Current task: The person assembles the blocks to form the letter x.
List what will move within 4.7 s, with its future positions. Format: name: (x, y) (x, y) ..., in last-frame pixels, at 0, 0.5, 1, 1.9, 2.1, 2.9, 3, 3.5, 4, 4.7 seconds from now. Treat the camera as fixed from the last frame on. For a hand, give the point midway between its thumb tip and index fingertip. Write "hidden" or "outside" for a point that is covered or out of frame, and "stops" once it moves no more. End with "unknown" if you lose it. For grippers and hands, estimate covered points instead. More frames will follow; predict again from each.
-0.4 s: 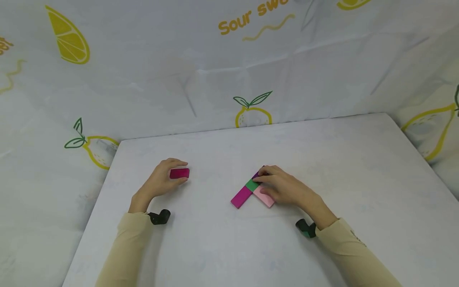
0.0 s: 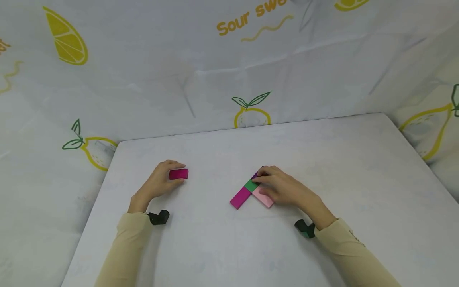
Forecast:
magenta rectangular block: (179, 174) (179, 174) (182, 172) (202, 168) (206, 168) (228, 171) (230, 172) (237, 176) (240, 178) (241, 179)
left hand: (188, 175) (190, 175) (193, 173) (212, 170) (215, 169) (238, 173) (240, 174) (247, 178) (249, 180) (251, 182)

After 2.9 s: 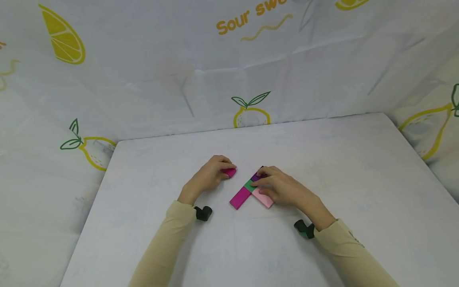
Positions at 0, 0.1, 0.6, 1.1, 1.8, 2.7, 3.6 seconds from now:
magenta rectangular block: (227, 171) (229, 172) (237, 176) (240, 178) (241, 179) (241, 180) hidden
left hand: (237, 173) (240, 174) (246, 178) (249, 180) stops

